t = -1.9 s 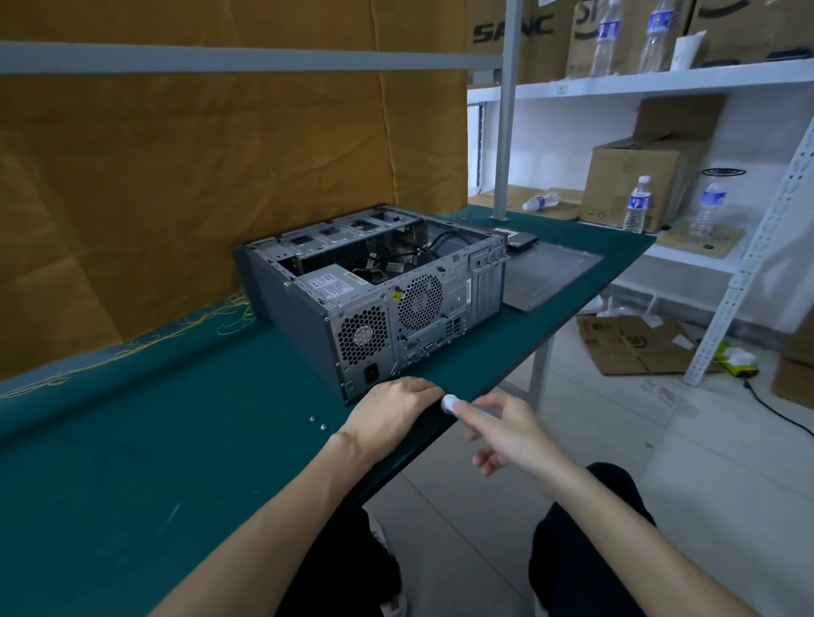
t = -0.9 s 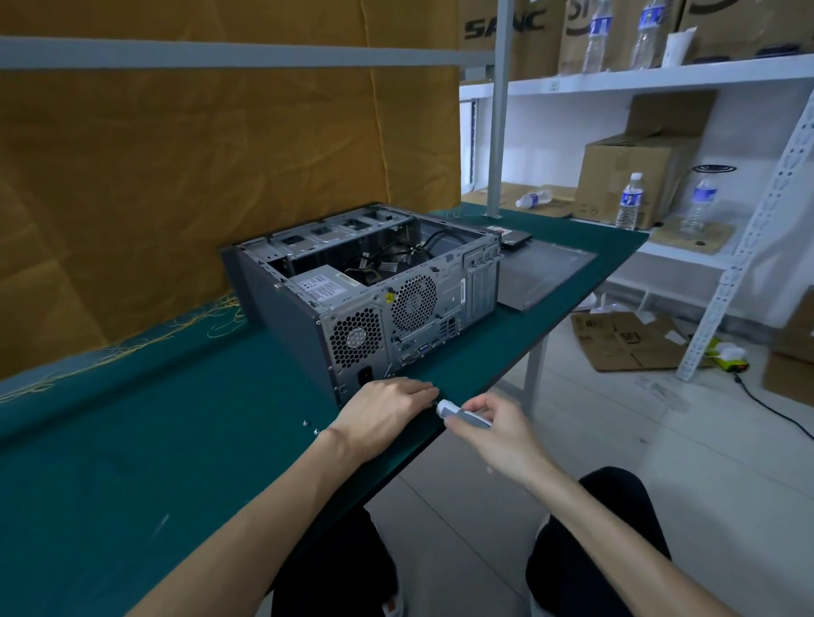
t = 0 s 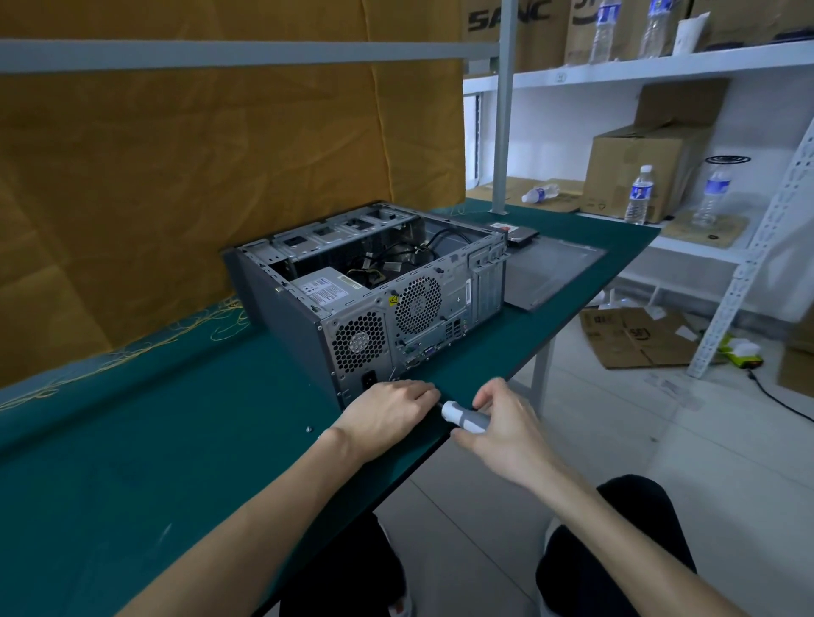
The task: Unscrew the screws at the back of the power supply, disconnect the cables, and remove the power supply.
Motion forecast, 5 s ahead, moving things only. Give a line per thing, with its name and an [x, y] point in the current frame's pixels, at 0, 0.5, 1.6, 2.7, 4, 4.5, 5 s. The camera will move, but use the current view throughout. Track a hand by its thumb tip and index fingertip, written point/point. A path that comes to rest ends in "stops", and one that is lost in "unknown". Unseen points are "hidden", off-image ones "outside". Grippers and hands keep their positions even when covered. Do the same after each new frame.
grey and white screwdriver: [453, 412] [451, 414] [458, 407] [419, 400] [401, 429] [393, 429] [390, 432]
left hand: [420, 400]/[439, 381] [407, 402]/[425, 386] [370, 392]/[389, 375] [288, 442]/[285, 450] [360, 386]/[375, 390] [354, 383]/[373, 386] [362, 392]/[377, 378]
right hand: [452, 426]/[473, 410] [446, 420]/[472, 428] [470, 412]/[472, 396] [418, 418]/[416, 409] [400, 430]/[409, 458] [392, 425]/[387, 454] [393, 430]/[379, 463]

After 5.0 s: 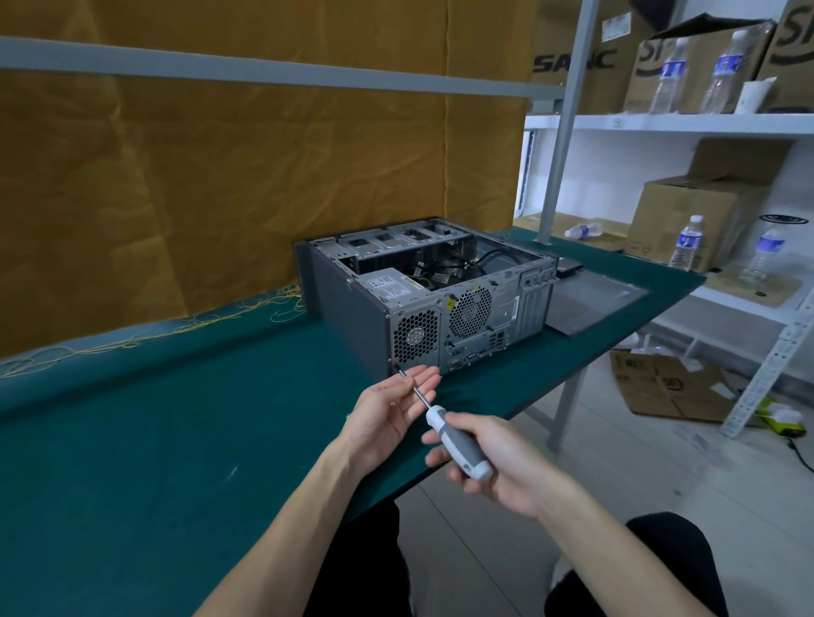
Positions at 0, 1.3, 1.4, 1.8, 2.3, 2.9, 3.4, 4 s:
left hand: [412, 381]/[427, 370] [414, 384]/[427, 377] [418, 374]/[426, 376] [415, 374]/[423, 376] [422, 372]/[427, 382] [408, 361]/[417, 362] [406, 364]/[417, 363] [343, 406]/[344, 412]
right hand: [441, 416]/[424, 443] [441, 409]/[433, 436] [442, 410]/[438, 429] [447, 409]/[436, 434] [433, 413]/[424, 420] [421, 417]/[426, 417] [446, 426]/[448, 418] [449, 429]/[444, 427]

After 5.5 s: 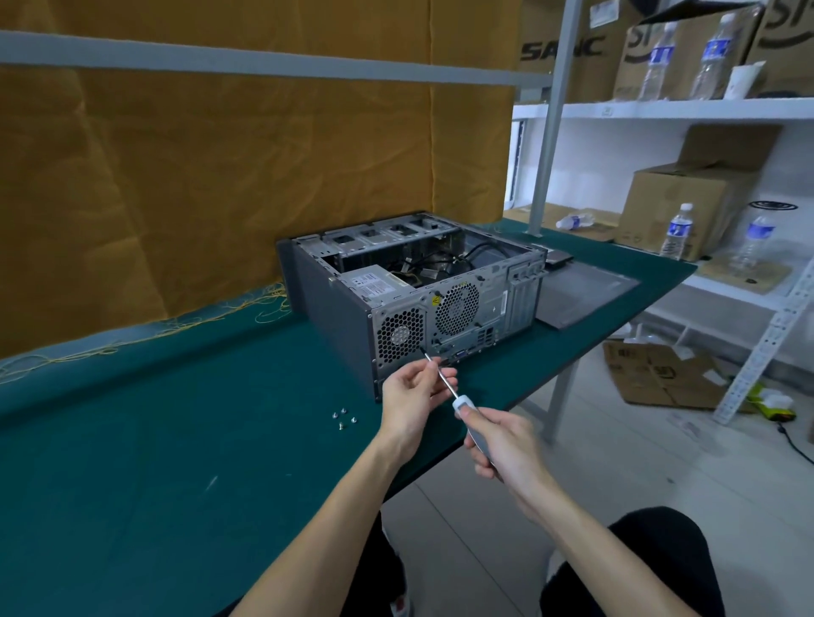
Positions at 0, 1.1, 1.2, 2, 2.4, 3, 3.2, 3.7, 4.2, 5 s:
grey and white screwdriver: [462, 405] [463, 405] [463, 404] [466, 389] [470, 393] [474, 393] [475, 389] [475, 390] [475, 383] [467, 385]
left hand: [434, 363]/[444, 366] [434, 361]/[443, 367] [435, 362]/[442, 368] [444, 357]/[450, 363] [451, 360]/[457, 365] [442, 363]/[449, 361] [448, 359]/[455, 361] [446, 355]/[448, 359] [441, 353]/[447, 353] [433, 345]/[445, 349]
right hand: [458, 409]/[455, 429] [465, 404]/[446, 420] [465, 402]/[444, 420] [463, 395]/[467, 407] [468, 409]/[471, 414] [481, 392]/[475, 409] [488, 390]/[480, 401] [480, 409]/[479, 389] [479, 401]/[481, 374] [465, 385]/[472, 398]

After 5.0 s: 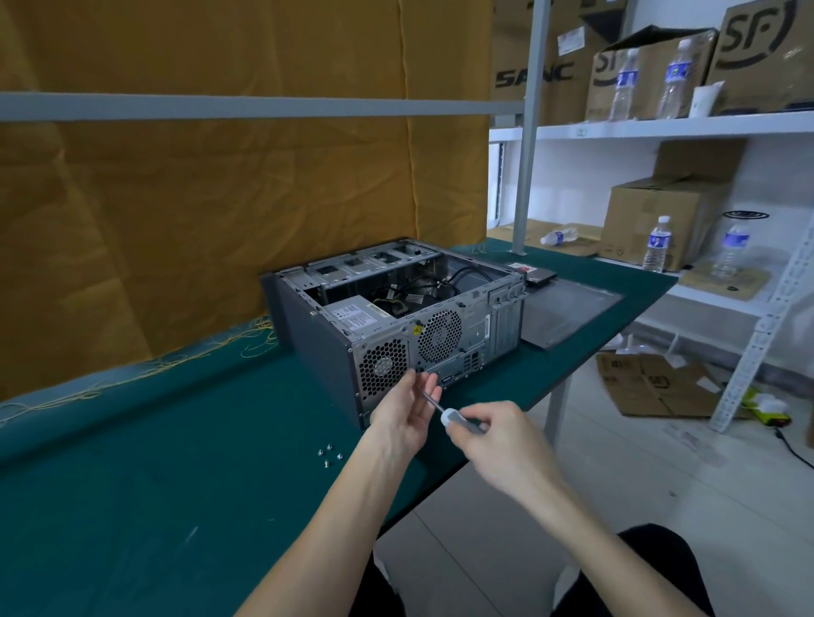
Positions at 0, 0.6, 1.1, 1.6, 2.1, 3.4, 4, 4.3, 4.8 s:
grey and white screwdriver: [450, 416] [457, 415] [461, 414] [455, 439] [390, 436] [372, 440] [369, 440] [358, 429] [290, 445]
bunch of small silver screws: [329, 455] [329, 455] [329, 455] [329, 455] [329, 455] hidden [291, 428] [263, 440] [213, 460]
left hand: [417, 374]/[429, 378] [417, 374]/[430, 376] [417, 371]/[430, 376] [371, 399]/[375, 395] [302, 456]/[313, 450] [343, 431]/[323, 432] [297, 401]/[289, 410] [284, 408]/[259, 416] [211, 428]/[232, 409]
right hand: [448, 416]/[456, 428] [450, 425]/[456, 404] [461, 420]/[463, 415] [455, 454]/[452, 424] [387, 444]/[387, 425] [365, 438]/[370, 425] [361, 438]/[373, 430] [354, 426]/[358, 436] [275, 460]/[284, 457]

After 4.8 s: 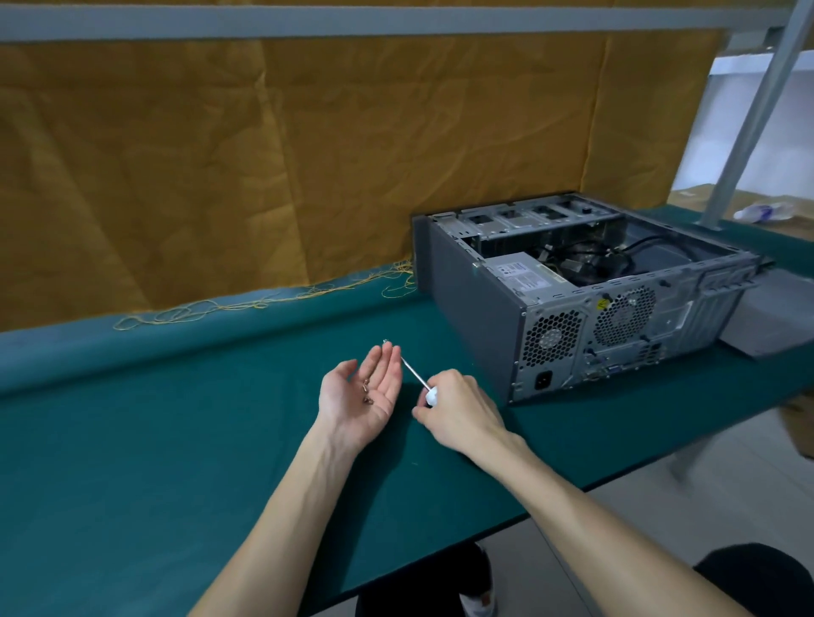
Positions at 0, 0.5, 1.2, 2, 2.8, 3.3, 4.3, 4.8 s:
grey and white screwdriver: [432, 396] [449, 383] [667, 232] [713, 251] [705, 258] [704, 257] [696, 269] [683, 275]
bunch of small silver screws: [365, 392] [369, 398] hidden hidden hidden hidden [648, 249] [648, 249]
left hand: [363, 361]/[385, 348] [364, 370]/[396, 353] [526, 256]/[529, 246] [668, 206]/[679, 206] [649, 241]/[645, 245] [647, 247]/[643, 248] [668, 204]/[671, 215] [583, 234]/[591, 216]
right hand: [416, 406]/[425, 406] [416, 385]/[424, 396] [622, 211]/[607, 225] [710, 262]/[712, 259] [700, 263]/[709, 264] [699, 263]/[710, 261] [693, 270]/[699, 269] [689, 276]/[690, 278]

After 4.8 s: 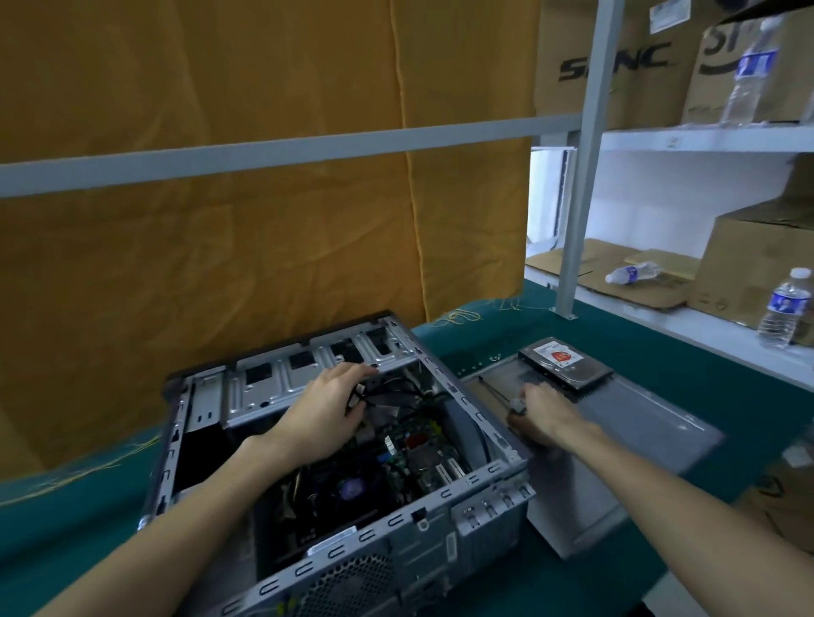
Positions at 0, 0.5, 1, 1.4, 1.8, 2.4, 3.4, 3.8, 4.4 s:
black power cable: hidden hidden [341, 419] [334, 424] [339, 429] [348, 415] [328, 322] [276, 305] [279, 332]
left hand: [365, 397]/[378, 368] [323, 403]/[344, 365] [306, 402]/[332, 364] [304, 401]/[329, 365] [302, 408]/[329, 379] [336, 369]/[331, 379] [384, 363]/[380, 367] [295, 301]/[300, 343] [288, 329]/[281, 369]
right hand: [519, 408]/[525, 406] [386, 366]/[396, 386] [370, 425]/[380, 419] [336, 429]/[333, 418] [345, 422]/[346, 426] [343, 389]/[358, 445] [317, 271]/[318, 287] [326, 266]/[334, 280] [362, 431]/[378, 425]

